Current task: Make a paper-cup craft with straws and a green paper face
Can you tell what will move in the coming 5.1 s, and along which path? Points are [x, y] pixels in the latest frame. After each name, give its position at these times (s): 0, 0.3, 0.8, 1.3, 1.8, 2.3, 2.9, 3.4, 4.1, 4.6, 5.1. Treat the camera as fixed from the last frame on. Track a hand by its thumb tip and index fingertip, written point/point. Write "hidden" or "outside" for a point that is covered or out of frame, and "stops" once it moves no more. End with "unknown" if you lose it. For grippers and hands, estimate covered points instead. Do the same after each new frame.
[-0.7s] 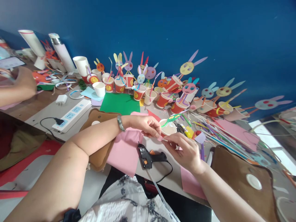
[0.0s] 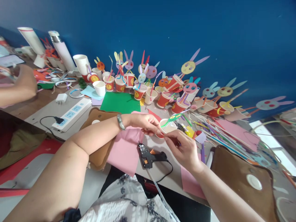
small pink paper piece: [163, 136] [163, 133] [164, 134] [164, 135] [168, 132] [167, 135] [159, 127] [161, 129] [162, 125] stops
left hand: [163, 136]/[159, 136] [162, 135]/[159, 132] [165, 139]/[162, 134] [165, 141]/[160, 138] [171, 133]/[166, 132] [169, 138]/[164, 133] [163, 128]/[155, 125] [164, 130]/[159, 129] [164, 125]/[157, 124] stops
right hand: [165, 137]/[164, 138] [163, 133]/[164, 138] [163, 135]/[164, 140] [164, 136]/[164, 138] [169, 132]/[169, 135] [167, 135]/[167, 138] [175, 129]/[185, 117] [162, 133]/[178, 110] [163, 130]/[174, 122] stops

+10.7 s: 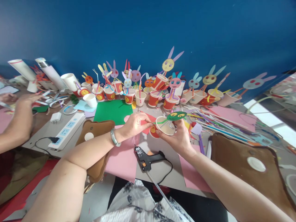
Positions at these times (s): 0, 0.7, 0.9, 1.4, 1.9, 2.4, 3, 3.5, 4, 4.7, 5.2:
red paper cup with green face: [163, 126] [163, 128] [163, 128] [163, 127] [163, 127] [163, 127] [162, 127] [158, 121] stops
small pink paper piece: [154, 124] [153, 126] [153, 127] [153, 126] [154, 125] [153, 125] [153, 124] [149, 117] [146, 114] stops
left hand: [155, 124]/[151, 125] [155, 127]/[153, 126] [154, 127]/[153, 127] [155, 127]/[154, 125] [157, 126]/[154, 126] [156, 126]/[153, 126] [155, 124]/[152, 125] [152, 117]/[149, 117] [150, 114]/[146, 115] stops
right hand: [155, 129]/[166, 119] [155, 130]/[164, 120] [155, 130]/[163, 120] [155, 130]/[165, 120] [155, 130]/[165, 120] [154, 131]/[165, 121] [154, 130]/[165, 119] [160, 127]/[168, 113] [168, 119]/[167, 117] [169, 119]/[169, 120] [169, 119]/[170, 121]

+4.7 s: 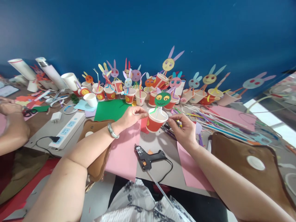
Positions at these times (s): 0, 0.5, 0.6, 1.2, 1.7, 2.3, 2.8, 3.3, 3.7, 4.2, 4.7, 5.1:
red paper cup with green face: [157, 118] [157, 118] [156, 118] [159, 120] [160, 122] stops
right hand: [169, 118]/[169, 119] [169, 118]/[170, 120] [169, 118]/[170, 120] [171, 116]/[173, 119] [172, 116]/[175, 120] [170, 117]/[171, 117] [170, 116]/[170, 121] stops

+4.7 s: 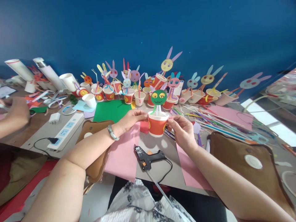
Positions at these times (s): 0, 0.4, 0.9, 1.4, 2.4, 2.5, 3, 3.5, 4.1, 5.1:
small pink paper piece: [148, 115] [148, 117] [148, 116] hidden hidden hidden hidden [149, 116] [159, 133] [157, 131]
left hand: [150, 115]/[149, 116] [151, 117]/[148, 119] [150, 115]/[149, 118] [146, 108]/[148, 117] [148, 112]/[146, 118] [149, 112]/[146, 119] [151, 118]/[148, 118] [149, 113]/[147, 116] [163, 134]/[159, 141] [156, 129]/[152, 132]
right hand: [168, 119]/[169, 121] [169, 118]/[169, 122] [169, 117]/[170, 122] [167, 117]/[168, 122] [161, 121]/[162, 123] [161, 122]/[162, 124] [164, 122]/[164, 123] [171, 117]/[171, 119] [166, 135]/[161, 133] [161, 131]/[158, 135]

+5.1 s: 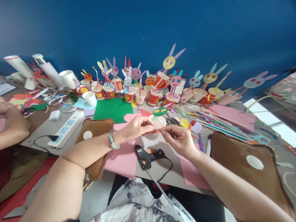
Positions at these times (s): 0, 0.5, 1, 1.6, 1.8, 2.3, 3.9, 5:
black hot glue gun: [146, 157] [146, 157] [146, 157] [146, 157] [146, 157] [145, 157] [155, 137] [155, 136]
small pink paper piece: [158, 129] [158, 132] [157, 133] [154, 131] [145, 130] [139, 128] [137, 127] [138, 125]
left hand: [157, 128]/[153, 131] [163, 133]/[156, 138] [159, 132]/[155, 136] [157, 133]/[152, 134] [147, 133]/[142, 132] [138, 130]/[136, 129] [137, 128]/[134, 127] [138, 128]/[134, 127]
right hand: [162, 130]/[159, 134] [160, 135]/[160, 138] [159, 137]/[158, 140] [156, 140]/[159, 143] [155, 154]/[154, 152] [163, 158]/[152, 155] [158, 143]/[153, 135] [160, 143]/[155, 138]

